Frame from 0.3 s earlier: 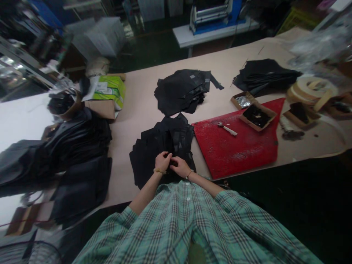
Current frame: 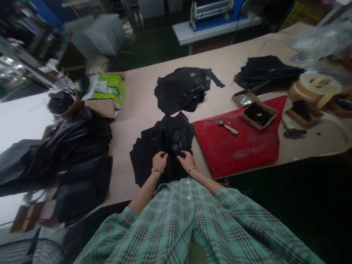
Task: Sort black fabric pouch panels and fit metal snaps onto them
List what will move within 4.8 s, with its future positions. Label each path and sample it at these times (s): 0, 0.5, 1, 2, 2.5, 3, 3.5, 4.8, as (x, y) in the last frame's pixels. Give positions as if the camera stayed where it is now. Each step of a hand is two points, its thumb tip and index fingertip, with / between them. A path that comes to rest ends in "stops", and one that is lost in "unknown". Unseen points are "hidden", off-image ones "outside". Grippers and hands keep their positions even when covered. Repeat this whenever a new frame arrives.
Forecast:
bunch of black fabric panels: (161, 144) (164, 144) (116, 140) (172, 144) (175, 145) (169, 148) (167, 145) (168, 145)
left hand: (167, 154)/(166, 154) (170, 153)/(169, 152) (100, 137)/(97, 138) (177, 158)/(171, 153) (178, 158)/(173, 153) (165, 154)/(164, 144) (168, 152)/(167, 152) (166, 154)/(169, 152)
right hand: (178, 156)/(180, 153) (173, 157)/(171, 155) (169, 162)/(168, 155) (176, 153)/(178, 149) (177, 153)/(180, 148) (182, 154)/(184, 148) (171, 164)/(168, 159) (177, 156)/(176, 153)

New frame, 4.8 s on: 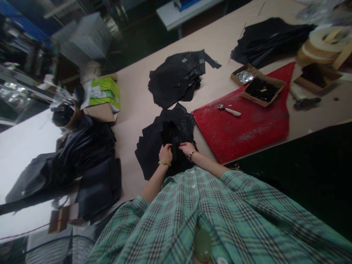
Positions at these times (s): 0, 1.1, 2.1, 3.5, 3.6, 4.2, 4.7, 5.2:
bunch of black fabric panels: (170, 139) (168, 138) (166, 139) (126, 150) (105, 143) (95, 123) (88, 106) (130, 119)
left hand: (169, 147)/(171, 145) (170, 148)/(171, 147) (167, 148)/(170, 146) (115, 147)/(102, 132) (94, 142)/(71, 125) (70, 120)/(66, 113) (69, 110)/(63, 100) (141, 133)/(140, 128)
right hand: (180, 148)/(179, 145) (183, 148)/(184, 144) (183, 150)/(184, 145) (183, 152)/(184, 141) (184, 151)/(186, 141) (185, 149)/(186, 147) (185, 149)/(187, 148) (184, 154)/(183, 150)

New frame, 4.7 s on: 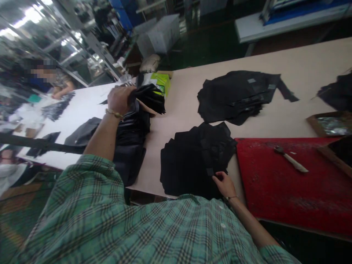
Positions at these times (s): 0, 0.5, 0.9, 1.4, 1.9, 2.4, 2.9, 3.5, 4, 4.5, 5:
bunch of black fabric panels: (145, 98) (171, 120) stops
bunch of black fabric panels: hidden hidden (187, 168) (182, 157) (202, 169) (200, 169) (199, 169) (198, 166) (194, 162) (169, 154) (200, 166)
left hand: (133, 98)/(132, 89) (175, 137)/(175, 131) (187, 168)/(187, 169) (194, 171)/(197, 168) (206, 182)/(203, 176) (196, 175)/(200, 173) (198, 175)/(198, 171) (199, 172)/(199, 171) (192, 168)/(192, 167) (179, 165)/(183, 162) (193, 170)/(193, 159)
right hand: (213, 176)/(215, 175) (211, 180)/(210, 176) (197, 177)/(198, 171) (208, 186)/(209, 180) (205, 184)/(206, 178) (205, 182)/(206, 178) (204, 185)/(202, 178) (216, 177)/(216, 176) (208, 180)/(209, 174) (209, 177)/(211, 176) (212, 176)/(216, 173)

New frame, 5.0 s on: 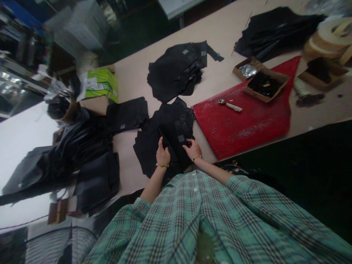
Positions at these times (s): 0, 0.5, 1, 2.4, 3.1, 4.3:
bunch of black fabric panels: (171, 142) (172, 138) (172, 140) (175, 144) (134, 142) (133, 107)
left hand: (167, 148)/(163, 138) (177, 144)/(174, 146) (170, 146)/(168, 141) (169, 150)/(171, 143) (120, 136)/(114, 127) (135, 122)/(134, 122)
right hand: (184, 145)/(187, 141) (178, 149)/(177, 147) (184, 146)/(183, 144) (188, 145)/(189, 142) (182, 152)/(178, 146) (190, 152)/(190, 149)

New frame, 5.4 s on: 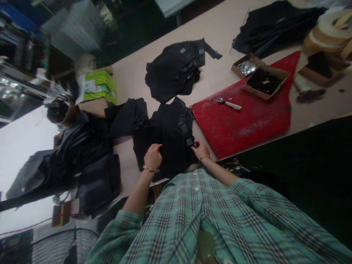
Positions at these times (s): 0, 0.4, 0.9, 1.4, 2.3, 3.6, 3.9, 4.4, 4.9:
bunch of black fabric panels: (149, 143) (172, 140) (109, 143) (171, 140) (127, 140) (120, 132) (173, 141) (158, 142) (171, 146)
left hand: (157, 150)/(162, 145) (184, 145)/(183, 145) (95, 145)/(87, 137) (179, 147)/(180, 145) (114, 149)/(108, 142) (129, 144)/(128, 143) (173, 149)/(172, 143) (154, 146)/(153, 142) (175, 154)/(173, 153)
right hand: (193, 147)/(194, 143) (184, 151)/(183, 150) (189, 149)/(191, 144) (189, 148)/(191, 145) (179, 151)/(177, 148) (186, 152)/(186, 150) (185, 151)/(185, 150) (181, 155)/(179, 151) (187, 151)/(187, 148)

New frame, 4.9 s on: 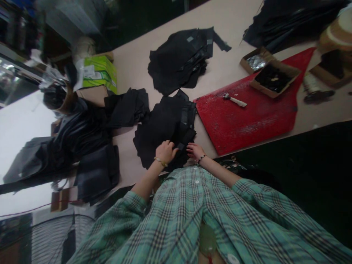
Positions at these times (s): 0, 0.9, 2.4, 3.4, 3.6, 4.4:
bunch of black fabric panels: (172, 140) (132, 125) (173, 139) (171, 135) (166, 133) (170, 136)
left hand: (176, 148)/(173, 147) (120, 132)/(118, 123) (176, 146)/(172, 145) (172, 146)/(170, 141) (166, 145)/(166, 136) (167, 146)/(166, 135)
right hand: (188, 146)/(188, 143) (187, 147)/(187, 144) (178, 147)/(179, 140) (176, 146)/(173, 141) (184, 147)/(184, 142) (185, 146)/(183, 143)

